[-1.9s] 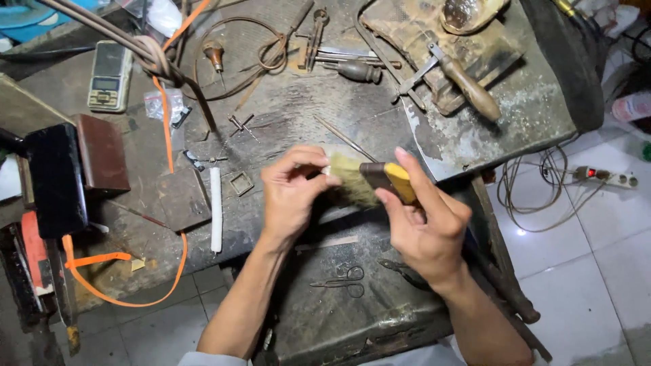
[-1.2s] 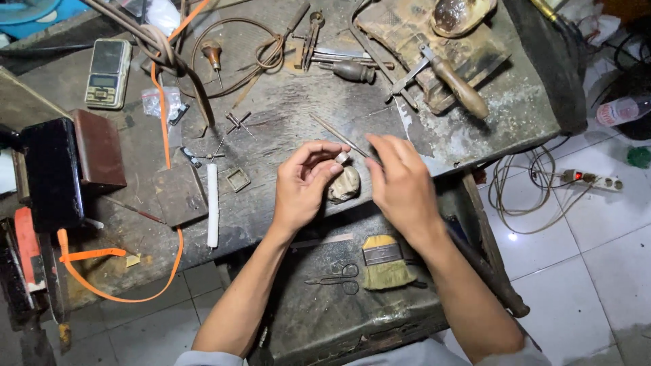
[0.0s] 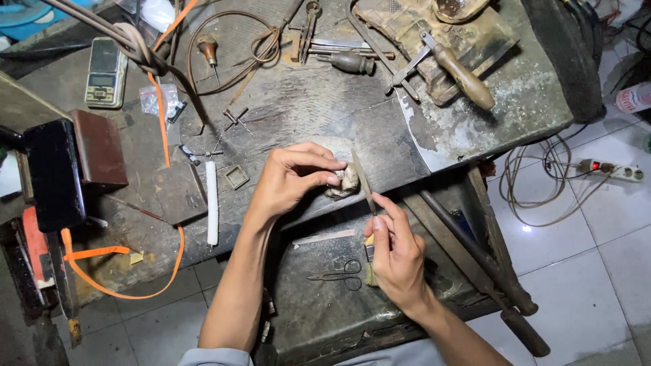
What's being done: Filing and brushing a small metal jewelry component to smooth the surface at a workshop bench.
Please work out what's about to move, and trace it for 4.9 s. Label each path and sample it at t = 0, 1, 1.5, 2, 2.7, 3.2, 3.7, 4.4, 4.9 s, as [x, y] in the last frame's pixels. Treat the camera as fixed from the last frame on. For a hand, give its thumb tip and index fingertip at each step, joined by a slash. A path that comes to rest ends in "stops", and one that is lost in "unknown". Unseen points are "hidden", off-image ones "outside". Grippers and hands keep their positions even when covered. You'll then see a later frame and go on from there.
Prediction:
slim metal hand file: [364, 184] [349, 190] [342, 172] [338, 157] [345, 204] [346, 200] [343, 186] [344, 182] [343, 203]
left hand: [341, 182]/[343, 166] [342, 180]/[336, 168] [343, 178]/[336, 169] [343, 175]/[335, 167] [342, 175]/[333, 165] [342, 175]/[333, 165] [342, 176]/[332, 166] [340, 172]/[329, 162] [338, 173]/[324, 161]
right hand: [378, 222]/[376, 198] [354, 226]/[350, 206] [348, 227]/[347, 195] [348, 215]/[345, 179] [348, 251]/[346, 213] [351, 253]/[348, 219] [350, 239]/[349, 204] [352, 238]/[351, 200] [351, 257]/[349, 221]

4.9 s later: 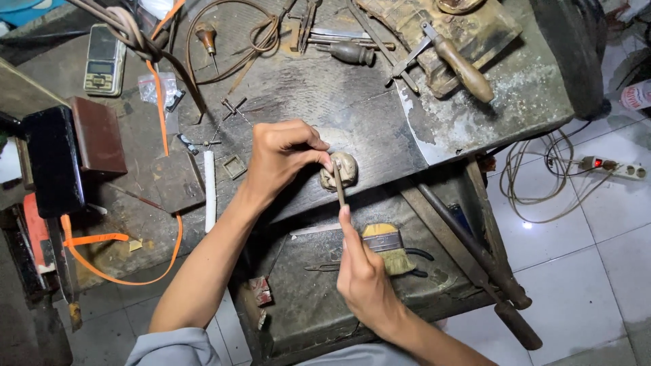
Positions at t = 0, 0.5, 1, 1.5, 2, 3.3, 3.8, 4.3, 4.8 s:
slim metal hand file: [340, 193] [339, 192] [331, 194] [357, 187] [350, 185] [351, 158] [344, 173] [334, 160] [336, 164]
small silver jewelry piece: [334, 161] [332, 161] [334, 163] [339, 165] [339, 169] [340, 173] [339, 175] stops
left hand: [336, 163]/[322, 151] [333, 162]/[318, 151] [335, 160]/[313, 152] [338, 169]/[333, 163] [339, 177]/[337, 160] [339, 175]/[335, 165] [341, 180]/[336, 171] stops
right hand: [348, 247]/[346, 211] [348, 246]/[346, 211] [341, 243]/[342, 208] [368, 233]/[369, 203] [359, 230]/[357, 201] [371, 201]/[360, 173] [358, 218]/[353, 190] [355, 204]/[349, 179] [359, 212]/[347, 186]

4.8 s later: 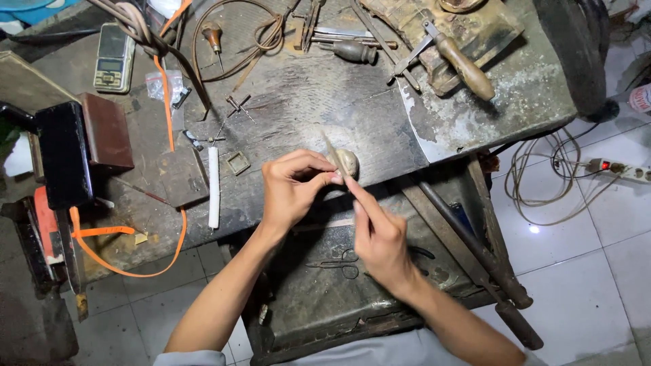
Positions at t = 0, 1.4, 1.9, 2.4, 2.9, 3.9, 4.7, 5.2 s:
slim metal hand file: [337, 161] [329, 156] [334, 163] [345, 176] [349, 190] [365, 158] [353, 181] [349, 179]
left hand: [344, 174]/[336, 169] [342, 172]/[335, 171] [343, 174]/[333, 170] [345, 176]/[336, 166] [342, 175]/[334, 165] [341, 177]/[338, 176] [330, 166]/[333, 158] [336, 169]/[338, 171]
right hand: [359, 208]/[348, 182] [360, 200]/[345, 174] [362, 206]/[348, 179] [360, 218]/[348, 201] [360, 233]/[350, 218] [385, 202]/[379, 173] [375, 221]/[366, 196] [368, 217]/[358, 194]

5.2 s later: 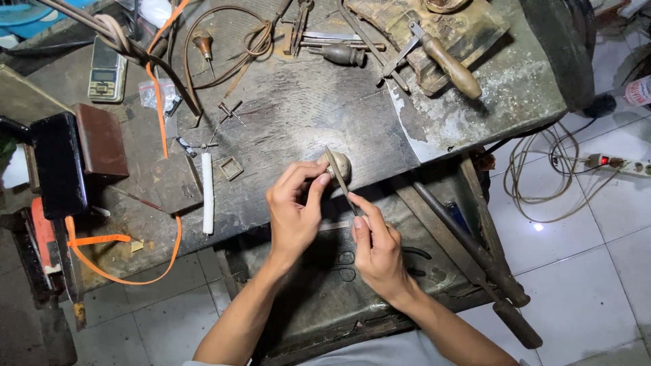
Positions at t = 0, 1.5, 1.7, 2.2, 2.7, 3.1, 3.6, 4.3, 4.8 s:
slim metal hand file: [341, 181] [325, 158] [346, 192] [349, 194] [350, 192] [351, 193] [354, 195] [331, 170] [329, 166]
right hand: [361, 218]/[350, 196] [353, 203]/[341, 178] [369, 241]/[360, 216] [377, 241]/[362, 221] [381, 241]/[362, 219] [382, 239]/[364, 207] [390, 245]/[367, 209] [358, 216]/[342, 198] [356, 212]/[341, 192]

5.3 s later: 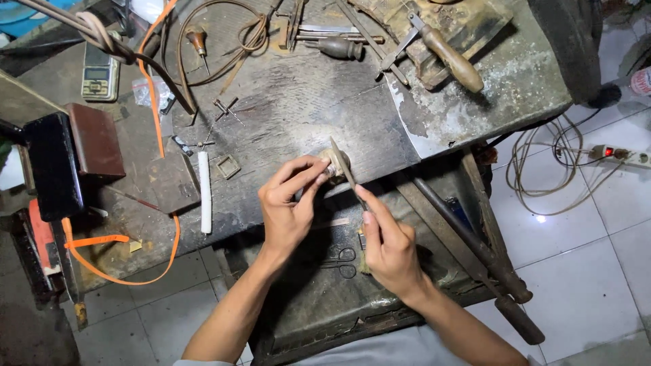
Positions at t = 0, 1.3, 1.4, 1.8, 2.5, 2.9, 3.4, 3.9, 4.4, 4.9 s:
slim metal hand file: [345, 169] [319, 155] [338, 183] [326, 157] [347, 193] [347, 195] [347, 197] [340, 156] [341, 198] [342, 169]
left hand: [325, 172]/[328, 163] [333, 176]/[324, 178] [333, 175]/[326, 177] [332, 174]/[326, 175] [330, 176]/[325, 173] [329, 175]/[325, 172] [331, 174]/[326, 173] [329, 177]/[326, 176] [331, 176]/[324, 171] [322, 176]/[325, 178]
right hand: [370, 217]/[358, 188] [343, 200]/[326, 184] [357, 227]/[345, 207] [353, 208]/[337, 186] [370, 240]/[354, 208] [374, 244]/[357, 216] [373, 250]/[358, 226] [365, 206]/[348, 176] [358, 244]/[350, 219] [362, 218]/[356, 189]

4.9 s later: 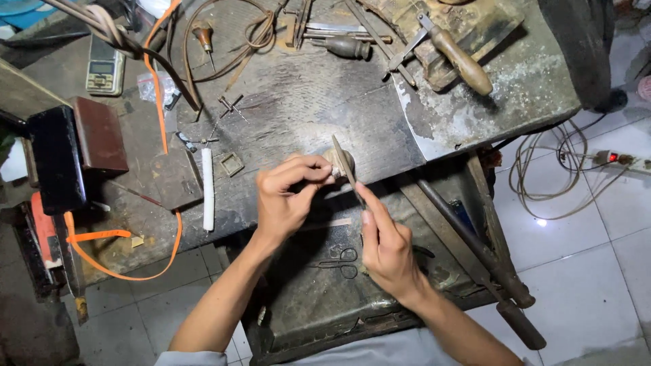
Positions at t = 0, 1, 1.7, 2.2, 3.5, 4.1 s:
slim metal hand file: [347, 168] [329, 158] [348, 191] [351, 196] [335, 173] [354, 194]
left hand: [326, 174]/[329, 176] [332, 171]/[316, 174] [334, 171]/[311, 171] stops
right hand: [365, 217]/[360, 188] [353, 209]/[343, 183] [366, 239]/[354, 214] [375, 241]/[359, 215] [364, 221]/[349, 189] [376, 228]/[355, 206]

